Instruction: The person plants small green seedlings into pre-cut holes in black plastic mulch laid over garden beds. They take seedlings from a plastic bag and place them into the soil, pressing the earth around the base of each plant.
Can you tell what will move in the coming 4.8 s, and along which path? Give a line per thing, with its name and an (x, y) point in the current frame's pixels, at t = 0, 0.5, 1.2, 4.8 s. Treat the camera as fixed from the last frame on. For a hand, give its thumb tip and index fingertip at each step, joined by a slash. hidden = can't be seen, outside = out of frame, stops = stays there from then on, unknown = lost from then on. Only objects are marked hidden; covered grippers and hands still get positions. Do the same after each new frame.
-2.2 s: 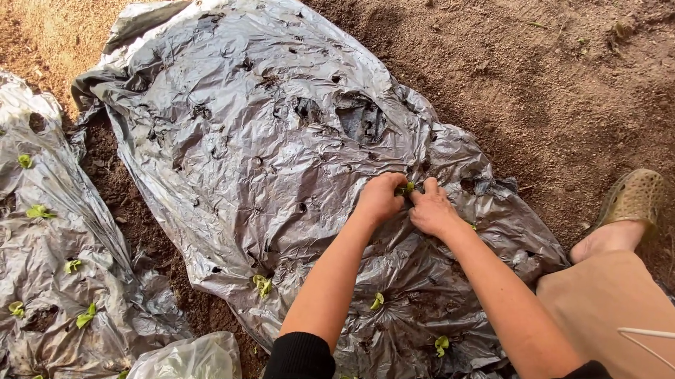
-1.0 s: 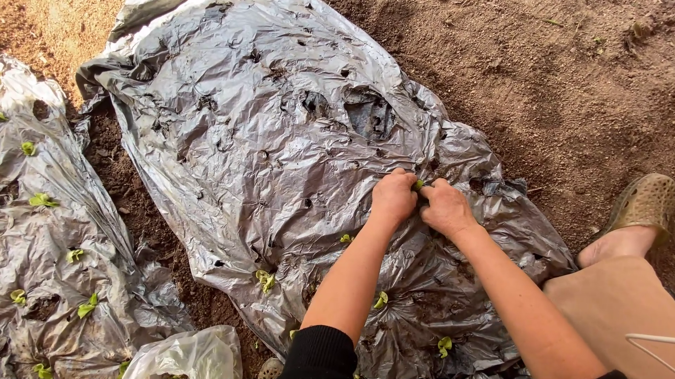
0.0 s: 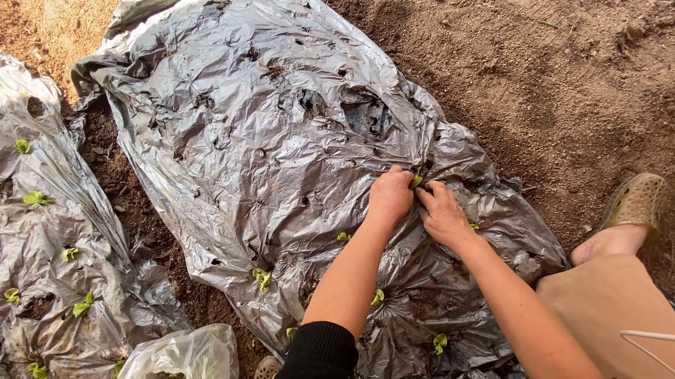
left hand: (404, 188)/(411, 185) (373, 213)/(371, 167) (166, 302)/(168, 269) outside
right hand: (418, 209)/(417, 192) (418, 214)/(416, 192) outside (469, 353)/(447, 331)

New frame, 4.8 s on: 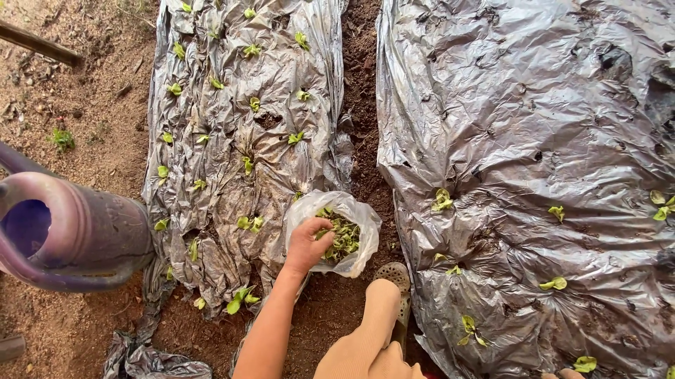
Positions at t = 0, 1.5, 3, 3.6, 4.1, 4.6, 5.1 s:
small green seedling: hidden (531, 330) (559, 163) (526, 139) (515, 143) (515, 146) (509, 144)
left hand: (332, 236)/(333, 230) (519, 296)/(520, 307) (570, 181)/(561, 181) (528, 142)/(526, 138) (518, 144)/(517, 139) (521, 147)/(520, 142) (514, 145)/(514, 140)
right hand: outside/(576, 366) (554, 338)/(546, 328) (564, 362)/(552, 342) (559, 194)/(568, 181) (539, 158)/(559, 150) (541, 166)/(557, 154) (523, 178)/(531, 169)

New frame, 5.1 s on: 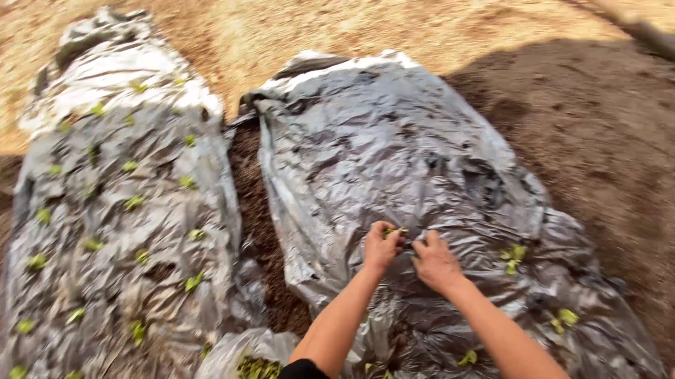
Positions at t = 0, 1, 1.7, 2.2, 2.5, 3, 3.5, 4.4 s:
small green seedling: (393, 232) (396, 237) (410, 244) (409, 241) stops
left hand: (397, 232)/(396, 227) (403, 241)/(402, 235) (408, 251)/(407, 245) (409, 246)/(409, 241) (413, 245)/(412, 241) (413, 247)/(414, 244) (412, 246)/(413, 246) (413, 251)/(412, 238)
right hand: (413, 259)/(416, 250) (423, 255)/(423, 238) (423, 261)/(415, 244) (423, 258)/(419, 252) (425, 261)/(424, 249) (423, 261)/(424, 253) (428, 263)/(425, 242) (425, 264)/(420, 248)

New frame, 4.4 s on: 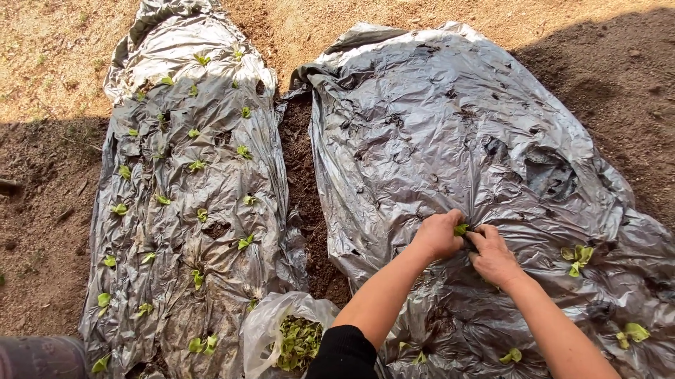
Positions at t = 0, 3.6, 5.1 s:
left hand: (458, 238)/(459, 224) (302, 361)/(287, 335) (281, 343)/(279, 343)

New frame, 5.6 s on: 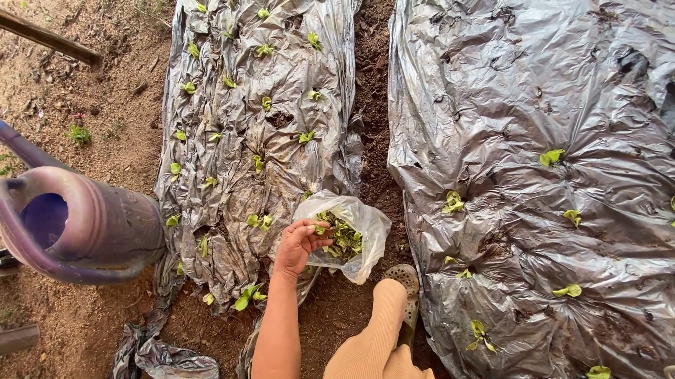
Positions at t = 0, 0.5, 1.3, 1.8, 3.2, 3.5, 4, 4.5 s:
small green seedling: (320, 230) (416, 265) (533, 348) (528, 351) (406, 170) (417, 145) stops
left hand: (313, 227)/(318, 227) (412, 260)/(407, 262) (529, 346)/(529, 343) (535, 370)/(535, 362) (418, 175)/(420, 176) (429, 148)/(428, 145) stops

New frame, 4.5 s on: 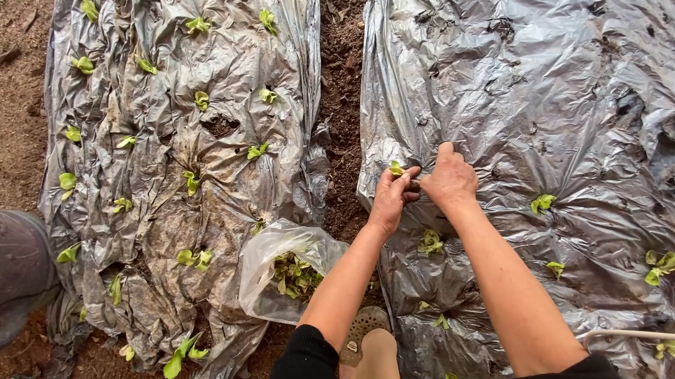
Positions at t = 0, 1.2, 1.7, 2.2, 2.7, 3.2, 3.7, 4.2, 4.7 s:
small green seedling: (395, 168) (403, 165) (413, 168) (425, 175) stops
left hand: (407, 173)/(408, 170) (415, 171)/(415, 165) (423, 172)/(421, 169) (426, 180)/(423, 178) (426, 183)/(425, 176) (422, 184)/(426, 178) (414, 188)/(422, 172) outside/(426, 357) outside/(374, 368)
right hand: (429, 174)/(443, 160) (437, 190)/(432, 190) (441, 194)/(435, 175) (442, 193)/(433, 183) (442, 195)/(432, 177) (437, 194)/(431, 177) (441, 202)/(440, 174) outside outside

